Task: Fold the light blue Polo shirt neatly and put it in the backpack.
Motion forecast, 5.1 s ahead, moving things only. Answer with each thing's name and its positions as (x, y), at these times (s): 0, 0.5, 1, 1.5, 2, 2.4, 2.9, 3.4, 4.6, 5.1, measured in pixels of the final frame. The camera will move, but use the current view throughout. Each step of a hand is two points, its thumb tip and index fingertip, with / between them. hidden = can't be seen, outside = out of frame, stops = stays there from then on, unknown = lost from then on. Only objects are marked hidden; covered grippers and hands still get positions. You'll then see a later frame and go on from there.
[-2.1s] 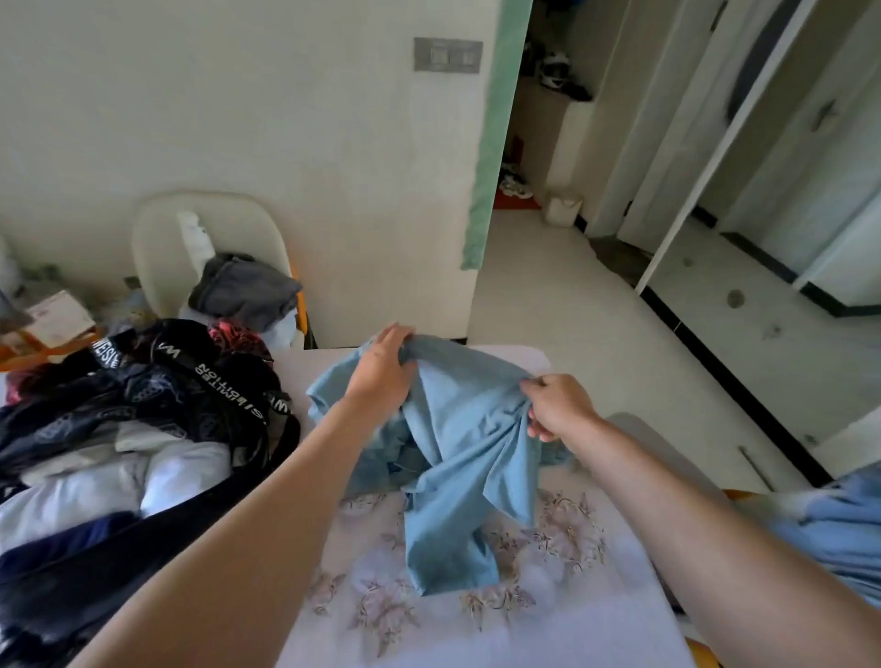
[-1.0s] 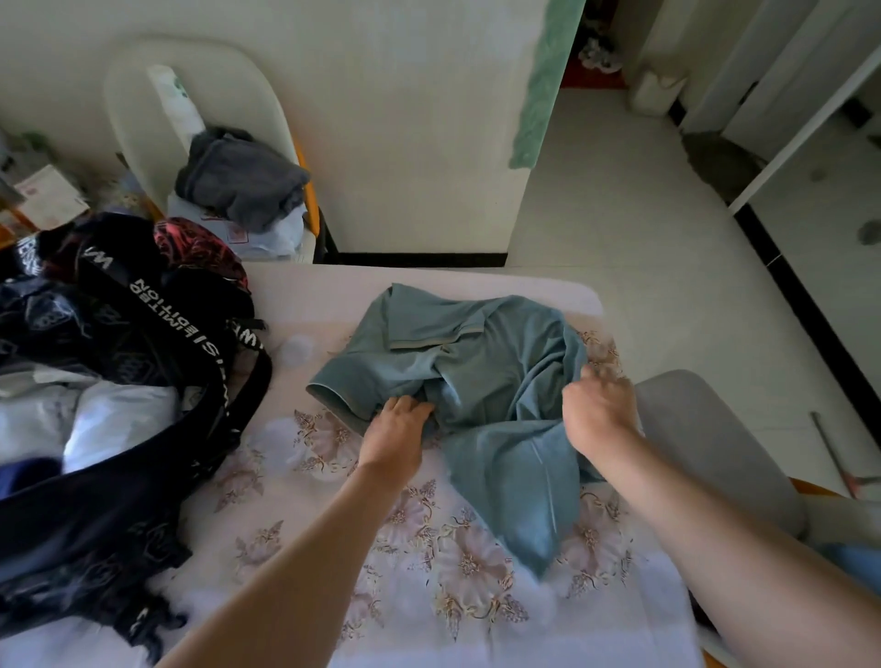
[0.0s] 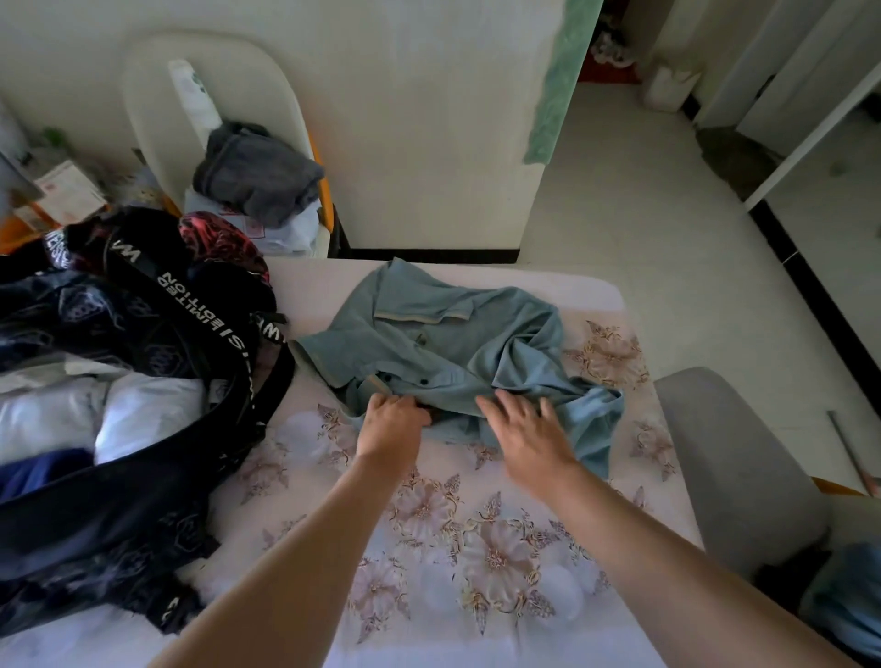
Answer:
light blue polo shirt: (461, 365) (441, 389) (413, 451) (429, 520) (423, 558) (466, 527) (465, 510) (436, 530) (453, 465) (445, 465)
left hand: (404, 425)/(429, 409) (369, 439)/(399, 405) (301, 442)/(312, 434) (370, 516)/(406, 483) (392, 457)/(372, 402) (415, 431)/(417, 393) (372, 418)/(372, 382) (316, 389)/(322, 380) (390, 333)/(367, 300) (550, 450)/(538, 397)
right hand: (506, 443)/(484, 390) (509, 427)/(501, 420) (487, 485)/(457, 464) (483, 619)/(482, 613) (484, 480)/(447, 446) (604, 451)/(627, 417) (494, 430)/(491, 386) (419, 468)/(415, 413) (524, 341)/(532, 321) (615, 494)/(593, 439)

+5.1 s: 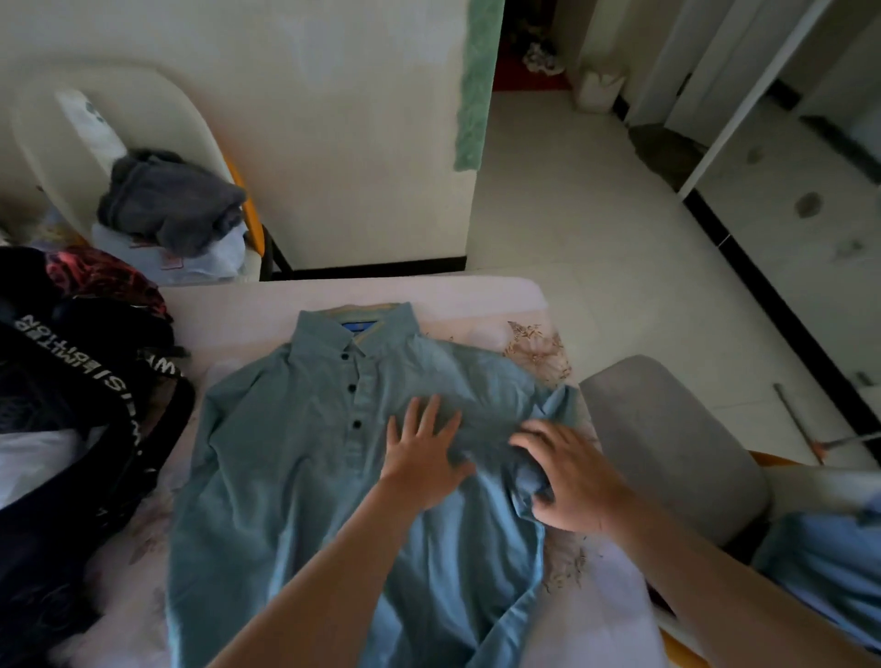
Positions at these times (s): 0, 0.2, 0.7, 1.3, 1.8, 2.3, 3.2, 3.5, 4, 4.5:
light blue polo shirt: (361, 489) (367, 488) (400, 519) (354, 580) (360, 595) (367, 602) (391, 578) (378, 516) (377, 480) (377, 503)
left hand: (471, 460)/(457, 406) (480, 470)/(467, 414) (415, 540)/(423, 491) outside outside outside (264, 649)/(274, 624) (254, 432)/(254, 390) (319, 655)/(339, 540) (295, 633)/(314, 639)
right hand: (537, 499)/(514, 443) (569, 474)/(549, 473) (517, 555)/(482, 536) outside outside outside (513, 554)/(506, 554) (513, 422)/(516, 379) (423, 605)/(406, 507) (555, 605)/(532, 587)

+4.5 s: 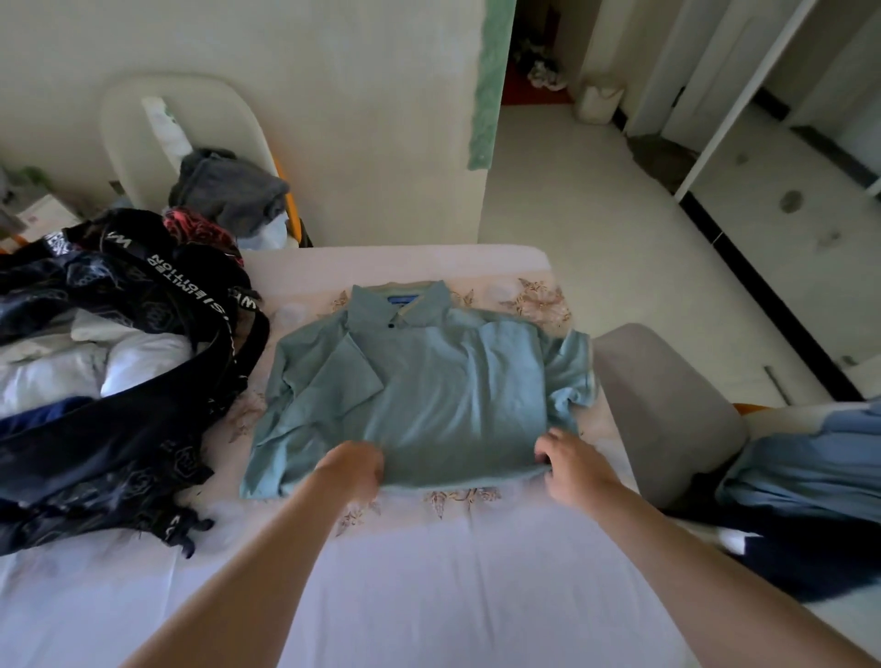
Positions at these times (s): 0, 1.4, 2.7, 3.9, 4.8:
light blue polo shirt: (420, 393) (433, 421) (423, 412) (409, 407) (406, 402)
left hand: (362, 478)/(374, 487) (477, 368)/(511, 353) (395, 323)/(384, 324) (350, 406)/(347, 384) (254, 390)/(250, 362)
right hand: (557, 469)/(539, 459) (503, 408)/(507, 400) (544, 336)/(547, 331) (377, 351)/(364, 326) (382, 381)/(374, 357)

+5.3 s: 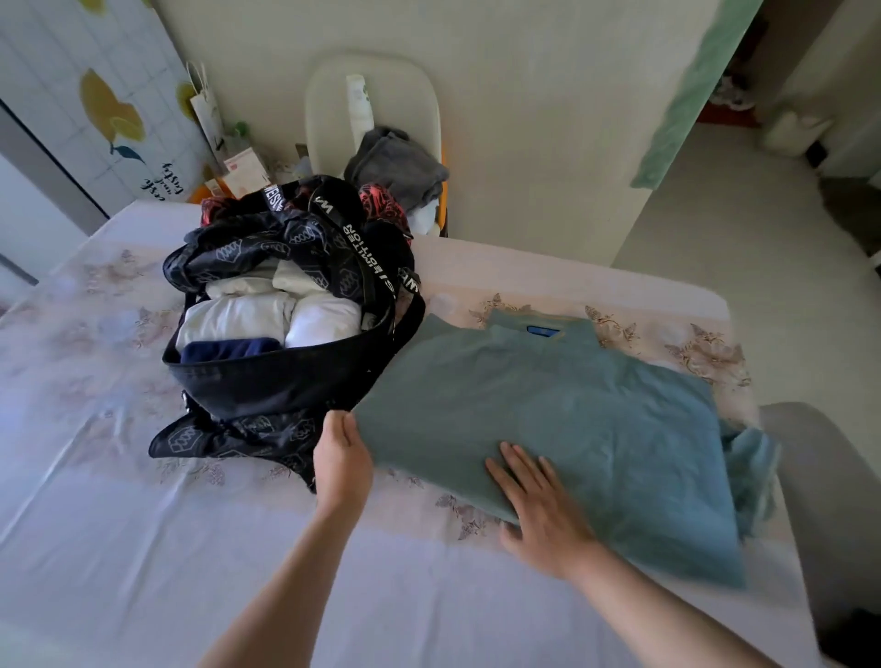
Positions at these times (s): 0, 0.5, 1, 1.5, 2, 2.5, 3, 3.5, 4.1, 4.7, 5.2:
light blue polo shirt: (557, 434) (533, 442) (539, 458) (529, 439) (562, 429) (559, 437) (529, 436) (539, 444) (547, 458) (534, 459) (551, 474)
left hand: (343, 422)/(353, 438) (446, 513)/(439, 492) (656, 529)/(677, 497) (716, 480)/(720, 462) (781, 469)/(796, 470) (686, 426)/(703, 441) (669, 477)/(689, 441) (484, 438)/(482, 408) (407, 453)/(389, 429) (395, 443)/(393, 426) (406, 443)/(420, 434)
right hand: (506, 526)/(495, 464) (634, 580)/(592, 519) (765, 545)/(748, 521) (764, 488)/(769, 488) (756, 513)/(782, 506) (727, 496)/(742, 489) (677, 529)/(686, 496) (540, 463)/(534, 438) (480, 441)/(469, 437) (434, 403)/(400, 399) (492, 465)/(509, 437)

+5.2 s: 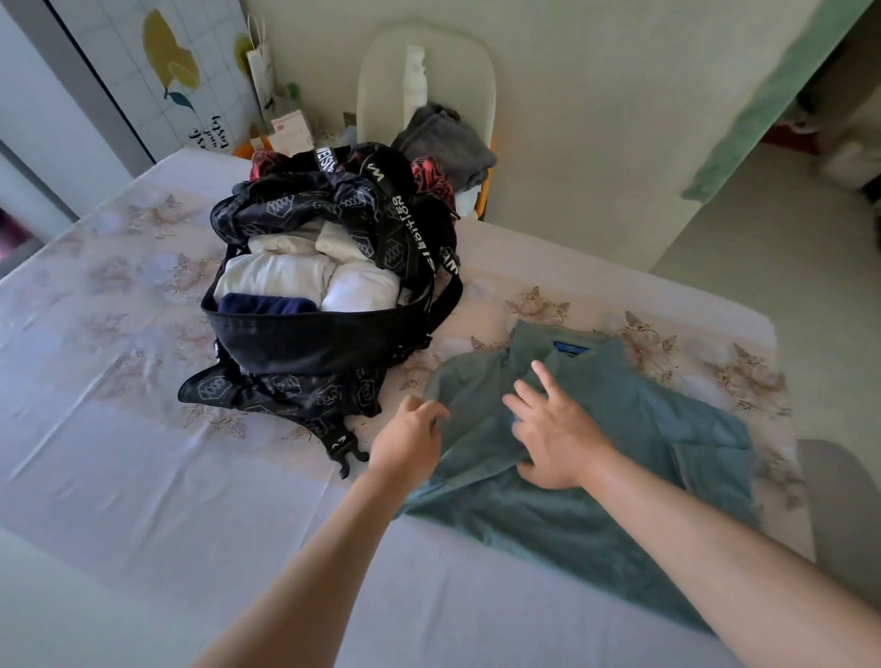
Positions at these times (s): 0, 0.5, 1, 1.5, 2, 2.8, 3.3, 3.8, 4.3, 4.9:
light blue polo shirt: (578, 475) (574, 459) (559, 460) (565, 462) (551, 459) (558, 459) (571, 457) (583, 473) (620, 475) (621, 475)
left hand: (433, 423)/(448, 416) (419, 383)/(418, 382) (445, 388)/(458, 379) (485, 444)/(463, 424) (347, 411)/(339, 419) (385, 407)/(378, 400) (413, 462)/(395, 436) (449, 455)/(439, 448) (578, 488)/(588, 476) (533, 381)/(545, 380)
right hand: (517, 458)/(536, 432) (456, 387)/(431, 359) (526, 382)/(502, 385) (515, 350)/(517, 344) (437, 370)/(422, 355) (456, 371)/(437, 371) (435, 398)/(408, 398) (514, 369)/(499, 374) (633, 485)/(606, 454) (595, 502)/(590, 487)

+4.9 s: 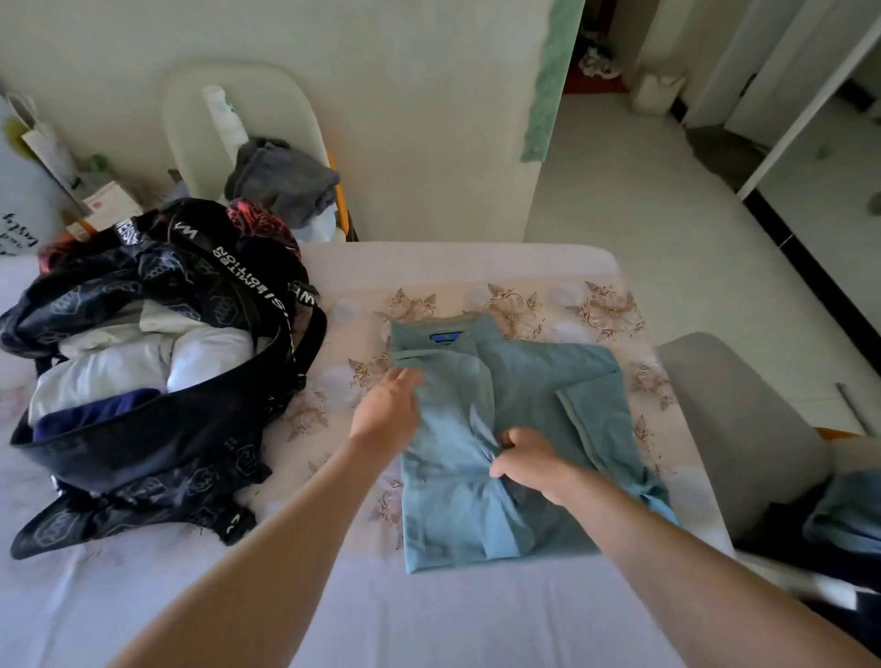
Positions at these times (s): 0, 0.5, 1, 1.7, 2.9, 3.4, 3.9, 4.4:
light blue polo shirt: (512, 441) (507, 437) (506, 435) (507, 435) (453, 431) stops
left hand: (406, 385)/(421, 379) (395, 336)/(397, 346) (450, 386)/(464, 372) (523, 410)/(529, 398) (375, 409)/(410, 390) (416, 473)/(387, 467) (429, 516)/(429, 469) (468, 571)/(457, 469)
right hand: (498, 475)/(491, 462) (451, 391)/(447, 361) (481, 407)/(494, 415) (587, 448)/(583, 432) (415, 476)/(418, 475) (454, 469)/(445, 419) (487, 527)/(470, 481) (506, 514)/(469, 487)

